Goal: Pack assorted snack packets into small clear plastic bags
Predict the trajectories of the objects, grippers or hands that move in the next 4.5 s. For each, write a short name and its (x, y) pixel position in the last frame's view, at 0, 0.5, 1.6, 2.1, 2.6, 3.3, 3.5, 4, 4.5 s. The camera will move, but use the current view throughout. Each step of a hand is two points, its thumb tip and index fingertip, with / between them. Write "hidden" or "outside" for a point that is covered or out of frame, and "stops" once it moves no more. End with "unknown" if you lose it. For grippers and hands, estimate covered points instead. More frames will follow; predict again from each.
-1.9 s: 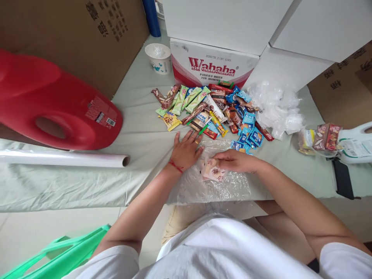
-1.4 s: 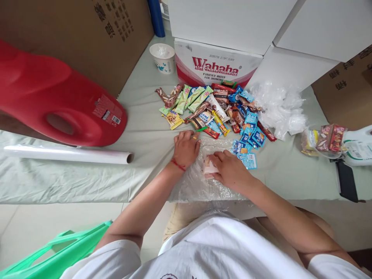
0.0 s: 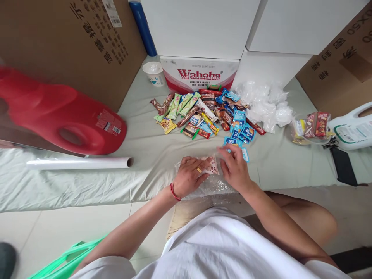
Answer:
clear plastic wrap sheet: (206, 177) (214, 176) (202, 173) (195, 170) (195, 170) (195, 169) (194, 168) (196, 168) (213, 169)
left hand: (209, 174)/(212, 158) (208, 173)/(212, 167) (202, 175)/(210, 170) (174, 179)/(180, 177) (180, 168)/(186, 166) (190, 179)/(189, 161) (180, 161)/(180, 166) (184, 166)/(180, 168) (206, 164)/(210, 166)
right hand: (221, 160)/(212, 151) (230, 169)/(222, 169) (213, 161)/(212, 162) (211, 159)/(209, 159) stops

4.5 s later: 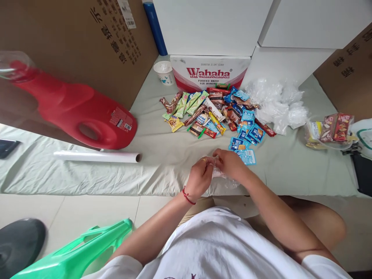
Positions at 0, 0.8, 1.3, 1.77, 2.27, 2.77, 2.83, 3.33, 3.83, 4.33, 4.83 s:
pale pink snack packet: (215, 166) (224, 166) (224, 167) (211, 165) (218, 164) (221, 155) (232, 157) (365, 149) (347, 128) (330, 119) (333, 118)
clear plastic wrap sheet: (217, 170) (229, 167) (228, 166) (211, 165) (219, 161) (221, 155) (232, 157) (365, 149) (347, 128) (330, 119) (333, 118)
left hand: (211, 164)/(215, 166) (214, 165)/(216, 166) (217, 166)/(216, 169) (210, 168)/(210, 158) (217, 187)/(220, 165) (216, 155)/(212, 150) (222, 156)/(222, 154) (229, 166)/(224, 164) (216, 174)/(217, 173) stops
right hand: (217, 160)/(214, 158) (231, 163)/(230, 157) (230, 158)/(233, 162) (209, 172)/(209, 160) (213, 180)/(204, 167) (246, 173)/(240, 166) (248, 174)/(243, 161) (360, 149)/outside (343, 133)/(345, 123) (328, 127)/(322, 119) (310, 126)/(306, 115)

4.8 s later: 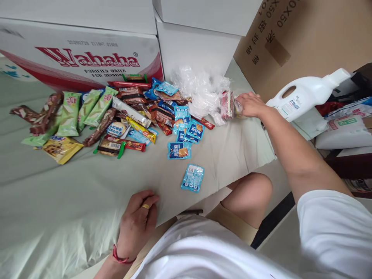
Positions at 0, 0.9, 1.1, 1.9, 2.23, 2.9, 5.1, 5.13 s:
wrapped bundle of red snacks: (227, 105) (226, 104) (224, 105) (226, 101) (225, 101) (225, 143) (242, 95) (242, 95)
left hand: (152, 202)/(158, 199) (150, 203)/(158, 201) (150, 203)/(158, 200) (142, 201)/(151, 200) (149, 199)/(157, 198) (202, 158)/(208, 158) (197, 154)/(198, 154) (196, 154)/(198, 155)
right hand: (240, 111)/(235, 101) (226, 110)/(220, 104) (225, 109)/(221, 82) (227, 116)/(222, 112) (226, 116)/(220, 114) (235, 164)/(225, 160) (240, 78)/(246, 85) (241, 77)/(246, 84)

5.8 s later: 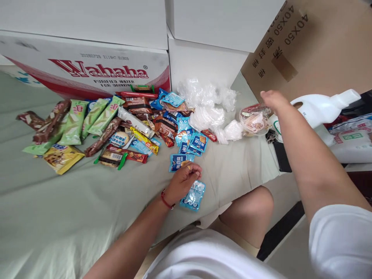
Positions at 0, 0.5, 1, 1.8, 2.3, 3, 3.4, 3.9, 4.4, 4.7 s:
pale pink snack packet: (255, 123) (255, 119) (252, 79) stops
clear plastic wrap sheet: (255, 123) (255, 119) (252, 79) stops
wrapped bundle of red snacks: (252, 111) (250, 108) (243, 77) stops
clear plastic wrap sheet: hidden hidden hidden hidden (189, 165) (199, 165) (206, 174) (205, 173) (203, 173) (200, 194)
left hand: (200, 172)/(201, 172) (199, 171)/(201, 173) (199, 170)/(200, 172) (194, 170)/(196, 167) (190, 165)/(187, 160) (178, 165)/(178, 168) (196, 182)/(193, 160) (175, 163)/(176, 164) (199, 172)/(192, 173) (148, 193)/(145, 190)
right hand: (261, 92)/(263, 98) (258, 125)/(259, 128) (260, 85)/(252, 88) unknown

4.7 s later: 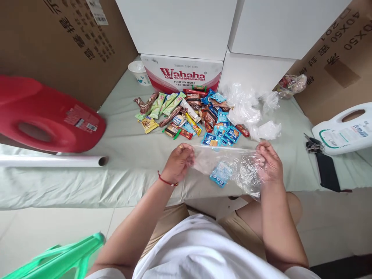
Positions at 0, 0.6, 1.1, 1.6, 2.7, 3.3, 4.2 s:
clear plastic wrap sheet: (230, 165) (192, 168) (184, 179) (171, 175) (182, 167) (189, 166) (186, 171)
left hand: (197, 148)/(192, 151) (176, 155)/(179, 154) (174, 172)/(181, 182) (156, 160)/(150, 163) (151, 175)/(158, 181) (165, 156)/(173, 161) (176, 172)/(184, 169)
right hand: (257, 148)/(258, 145) (182, 175)/(184, 168) (191, 172)/(191, 172) (204, 153)/(209, 158) (210, 160)/(206, 163) (216, 162)/(209, 157) (211, 125)/(212, 110)

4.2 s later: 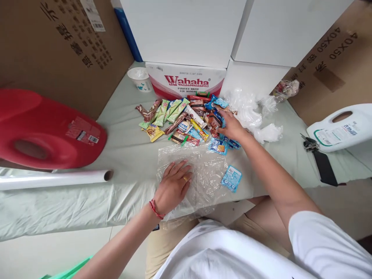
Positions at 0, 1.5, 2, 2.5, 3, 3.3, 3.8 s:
clear plastic wrap sheet: (198, 178) (195, 182) (194, 183) (192, 186) (192, 190) (194, 177) (197, 173)
dark red snack packet: (216, 119) (195, 178) (195, 178) (195, 178) (195, 178) (196, 175) (199, 174)
dark red snack packet: (198, 104) (200, 99) (194, 174) (192, 171) (195, 171) (195, 169) (197, 168)
left hand: (188, 180)/(194, 176) (176, 174)/(182, 165) (177, 174)/(183, 164) (172, 170)/(175, 160) (154, 193)/(173, 179) (156, 194)/(170, 170) (197, 222)/(208, 218)
right hand: (218, 130)/(217, 115) (199, 109)/(207, 99) (199, 185)/(191, 168) (194, 186)/(189, 161) (219, 199)/(213, 199) (214, 165)/(212, 168) (206, 160)/(207, 164)

